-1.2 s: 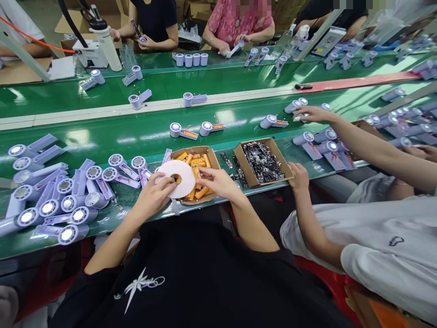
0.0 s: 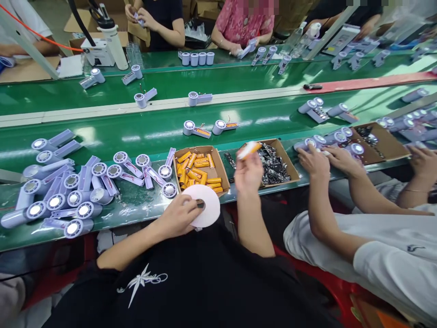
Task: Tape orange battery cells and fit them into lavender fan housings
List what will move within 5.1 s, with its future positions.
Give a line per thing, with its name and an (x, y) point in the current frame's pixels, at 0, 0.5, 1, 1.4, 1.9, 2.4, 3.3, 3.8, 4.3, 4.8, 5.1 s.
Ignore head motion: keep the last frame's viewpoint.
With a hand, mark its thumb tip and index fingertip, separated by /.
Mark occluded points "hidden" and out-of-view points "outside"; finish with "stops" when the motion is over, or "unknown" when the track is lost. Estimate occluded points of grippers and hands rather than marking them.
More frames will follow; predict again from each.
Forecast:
white tape roll: (201, 205) (195, 173) stops
orange battery cell: (250, 150) (236, 179) (226, 174) (227, 178) (225, 178) (225, 178) (224, 178) stops
lavender fan housing: (164, 185) (164, 185) (164, 185) (164, 185) (164, 191) (160, 193) (150, 193) (149, 192) (153, 192) (157, 187) (150, 190)
left hand: (193, 214)/(200, 201) (153, 187)/(154, 177) (155, 182)/(158, 178) (158, 189)/(163, 185) (165, 206)/(165, 194) (163, 207)/(158, 198) (143, 200)/(148, 197) (150, 193)/(148, 197) (154, 194)/(153, 195) (158, 191)/(160, 187) (197, 193)/(201, 178)
right hand: (241, 154)/(245, 149) (232, 182)/(235, 171) (222, 179)/(223, 167) (224, 181)/(224, 170) (223, 181)/(223, 170) (221, 180)/(222, 170) (220, 181)/(222, 171) (220, 182)/(222, 171) (220, 182)/(223, 171) (220, 182)/(225, 168) (217, 183)/(221, 168)

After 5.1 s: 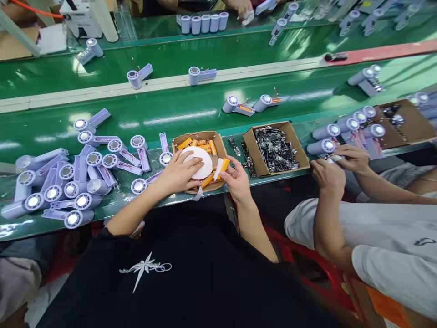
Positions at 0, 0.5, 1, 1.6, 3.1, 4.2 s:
white tape roll: (197, 163) (194, 161) (194, 161) (194, 161) (194, 162) (168, 176)
orange battery cell: (223, 169) (229, 169) (231, 170) (223, 169) (219, 125) (219, 125)
lavender fan housing: (89, 123) (89, 123) (102, 120) (175, 121) (211, 123) (211, 123)
left hand: (198, 184)/(202, 168) (195, 185)/(197, 165) (114, 122)/(104, 118) (173, 132)/(176, 129) (188, 174)/(197, 159) (170, 187)/(168, 176)
right hand: (219, 173)/(223, 157) (223, 173)/(223, 157) (222, 174)/(221, 157) (218, 176)/(220, 161) (233, 158)/(225, 162) unknown

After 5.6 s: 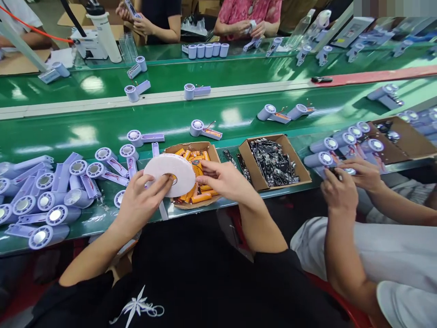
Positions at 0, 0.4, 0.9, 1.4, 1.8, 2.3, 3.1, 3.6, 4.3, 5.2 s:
white tape roll: (170, 175) (189, 196) (181, 177) (181, 177) (181, 177) (181, 177) (181, 177) (180, 177) (145, 186) (171, 184)
orange battery cell: (199, 173) (252, 140) (234, 152) (171, 130) (168, 139) (173, 138) (187, 135) stops
lavender fan housing: (143, 138) (143, 138) (151, 139) (155, 137) (161, 138) (166, 137) (218, 125) stops
left hand: (158, 190)/(176, 178) (179, 211)/(195, 200) (149, 144)/(154, 142) (158, 134)/(159, 134) (163, 133)/(165, 132) (167, 133)/(168, 132) (174, 153)/(179, 143) (176, 196)/(184, 179) (140, 214)/(150, 200) (159, 202)/(174, 191)
right hand: (189, 179)/(186, 168) (241, 146)/(240, 137) (232, 153)/(240, 140) (168, 133)/(166, 126) (168, 141)/(163, 138) (172, 142)/(170, 134) (199, 173)/(191, 171) (211, 193)/(209, 195) (195, 221)/(191, 215) (201, 188)/(196, 169)

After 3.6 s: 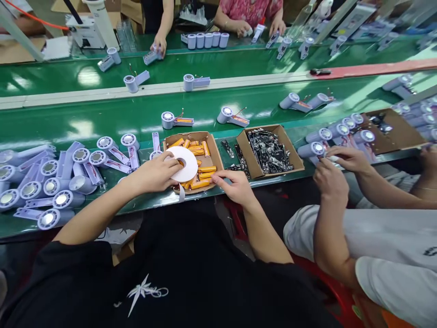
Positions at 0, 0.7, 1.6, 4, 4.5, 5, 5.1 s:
white tape roll: (180, 164) (148, 169) (171, 170) (185, 164) stops
left hand: (176, 182)/(184, 166) (143, 196)/(152, 181) (160, 187)/(175, 176) unknown
right hand: (210, 177)/(208, 180) (194, 204)/(191, 199) (201, 170)/(195, 155) (205, 169)/(210, 157) (201, 170)/(207, 156) (200, 167)/(206, 168) (195, 171)/(202, 169)

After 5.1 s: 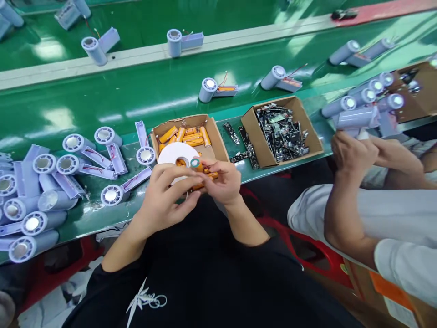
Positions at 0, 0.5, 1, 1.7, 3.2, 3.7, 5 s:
orange battery cell: (197, 169) (189, 180) (191, 174) (196, 171) (210, 156) (209, 95) hidden
lavender fan housing: (144, 148) (144, 148) (144, 148) (149, 143) (158, 111) (161, 110) (169, 100)
left hand: (194, 187)/(201, 178) (184, 184)/(198, 178) (179, 177)/(179, 170) (147, 165)/(146, 153) (156, 115)/(158, 113) (160, 114)/(160, 111) (179, 131)/(186, 114)
right hand: (195, 173)/(204, 170) (193, 181)/(191, 175) (196, 175)/(187, 170) (200, 172)/(195, 166) (205, 150)/(208, 141) (211, 103)/(213, 82) (178, 110)/(176, 107)

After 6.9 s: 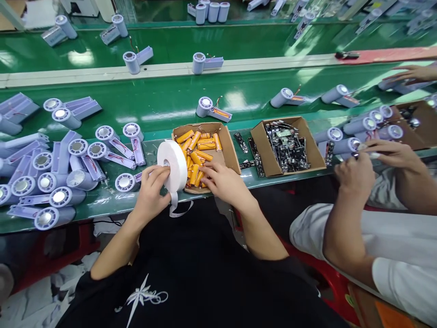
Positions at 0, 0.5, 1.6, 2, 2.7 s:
white tape roll: (172, 166) (178, 167) (182, 169) (184, 168) (195, 182)
orange battery cell: (199, 178) (202, 175) (221, 167) (225, 171) (227, 173)
left hand: (166, 186)/(174, 171) (169, 188)/(179, 172) (173, 185)/(186, 173) (174, 186)/(190, 172) (175, 190)/(196, 189)
right hand: (201, 177)/(198, 168) (199, 178)/(199, 170) (221, 170)/(219, 154) (224, 168)/(216, 151) (223, 171)/(209, 157)

